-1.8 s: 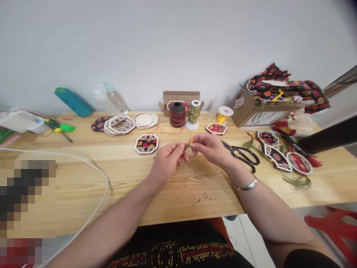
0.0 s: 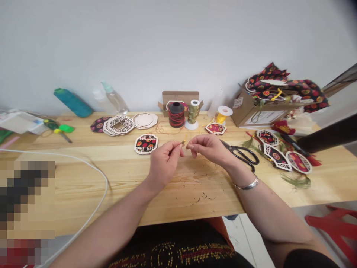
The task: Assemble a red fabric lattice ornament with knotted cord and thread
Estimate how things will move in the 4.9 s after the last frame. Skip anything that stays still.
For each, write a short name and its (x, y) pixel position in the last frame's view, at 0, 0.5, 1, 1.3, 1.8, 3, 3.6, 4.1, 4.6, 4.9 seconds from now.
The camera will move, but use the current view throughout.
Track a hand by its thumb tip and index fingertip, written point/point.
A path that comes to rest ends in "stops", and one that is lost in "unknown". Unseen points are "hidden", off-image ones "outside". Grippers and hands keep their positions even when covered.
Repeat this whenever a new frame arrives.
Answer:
green tassel with yellow cord: (182, 144) (180, 143) (186, 149) (191, 153) (182, 144) (181, 144) (190, 151) (182, 143) stops
left hand: (181, 146)/(184, 153) (179, 145)/(182, 152) (185, 151)/(187, 159) (189, 156)/(192, 163) (181, 146)/(183, 155) (178, 145)/(181, 154) (188, 153)/(192, 157) (180, 145)/(183, 151) (179, 145)/(184, 148) (179, 146)/(183, 148)

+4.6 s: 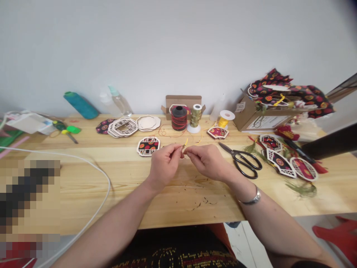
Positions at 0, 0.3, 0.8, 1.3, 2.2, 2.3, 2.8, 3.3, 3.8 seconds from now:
green tassel with yellow cord: (184, 147) (184, 147) (188, 150) (192, 153) (186, 147) (186, 147) (185, 147) stops
left hand: (181, 149)/(186, 152) (181, 149)/(185, 151) (185, 150)/(189, 154) (190, 155)/(194, 154) (183, 148)/(186, 150) (183, 148)/(186, 150) (183, 149)/(186, 148) stops
right hand: (190, 153)/(184, 157) (190, 156)/(186, 160) (194, 152)/(190, 154) (191, 149)/(190, 152) (188, 152)/(183, 155) (188, 152)/(183, 155) (188, 153)/(184, 157) (188, 153)/(184, 157) (186, 157)/(182, 149)

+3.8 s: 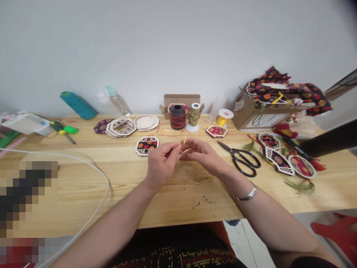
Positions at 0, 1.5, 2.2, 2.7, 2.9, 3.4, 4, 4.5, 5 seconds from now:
left hand: (179, 147)/(183, 145) (183, 151)/(188, 150) (184, 150)/(186, 157) (179, 145)/(181, 136) (188, 152)/(187, 142) (184, 151)/(189, 146) (185, 150)/(187, 155) (189, 151)/(187, 156) (180, 145)/(182, 149)
right hand: (184, 156)/(180, 148) (184, 147)/(188, 150) (184, 147)/(189, 151) (186, 147)/(189, 151) (184, 147)/(188, 151) (185, 147)/(190, 151) (184, 147)/(189, 151) (186, 148)/(189, 151) (183, 149)/(181, 150)

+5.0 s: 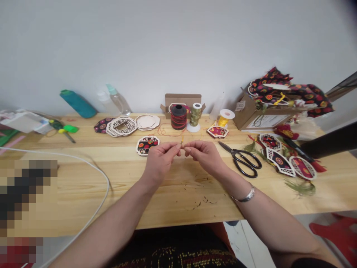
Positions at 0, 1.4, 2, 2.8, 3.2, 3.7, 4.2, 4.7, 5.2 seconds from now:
green tassel with yellow cord: (182, 147) (191, 154) (185, 146) (182, 146) (183, 146) (190, 155) (187, 147) (184, 147) (183, 147)
left hand: (182, 145)/(183, 149) (188, 156)/(194, 158) (182, 147)/(186, 151) (181, 147)/(185, 149) (181, 148)/(184, 151) (187, 156)/(192, 161) (184, 148)/(186, 154) (182, 147)/(185, 150) (182, 147)/(184, 152)
right hand: (184, 149)/(182, 151) (195, 146)/(189, 151) (189, 150)/(187, 155) (189, 153)/(185, 154) (190, 157)/(184, 157) (196, 149)/(193, 154) (191, 149)/(188, 156) (191, 155)/(185, 153) (193, 158)/(185, 156)

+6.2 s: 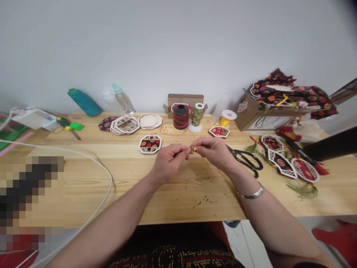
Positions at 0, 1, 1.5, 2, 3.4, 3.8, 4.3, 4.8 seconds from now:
green tassel with yellow cord: (193, 150) (187, 146) (189, 144) (188, 144) (186, 145) (186, 146) (188, 153) (191, 148)
left hand: (189, 150)/(192, 155) (185, 148)/(189, 150) (185, 148)/(189, 146) (186, 147)/(190, 142) (183, 147)/(186, 148) (183, 147)/(186, 148) (187, 152)/(192, 156) (188, 150)/(191, 154)

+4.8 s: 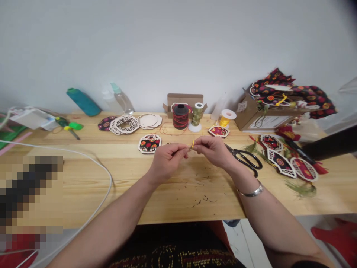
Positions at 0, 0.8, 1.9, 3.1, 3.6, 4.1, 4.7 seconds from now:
green tassel with yellow cord: (191, 147) (185, 146) (192, 149) (185, 145) (176, 135) (174, 134) (174, 134)
left hand: (187, 149)/(190, 154) (182, 146)/(185, 152) (188, 151)/(193, 152) (182, 146)/(185, 147) (180, 138)/(179, 139) stops
right hand: (192, 147)/(192, 152) (190, 152)/(187, 159) (194, 143)/(193, 148) (187, 153)/(187, 162) (185, 154)/(181, 156) (246, 157)/(240, 158) (239, 166)/(244, 171)

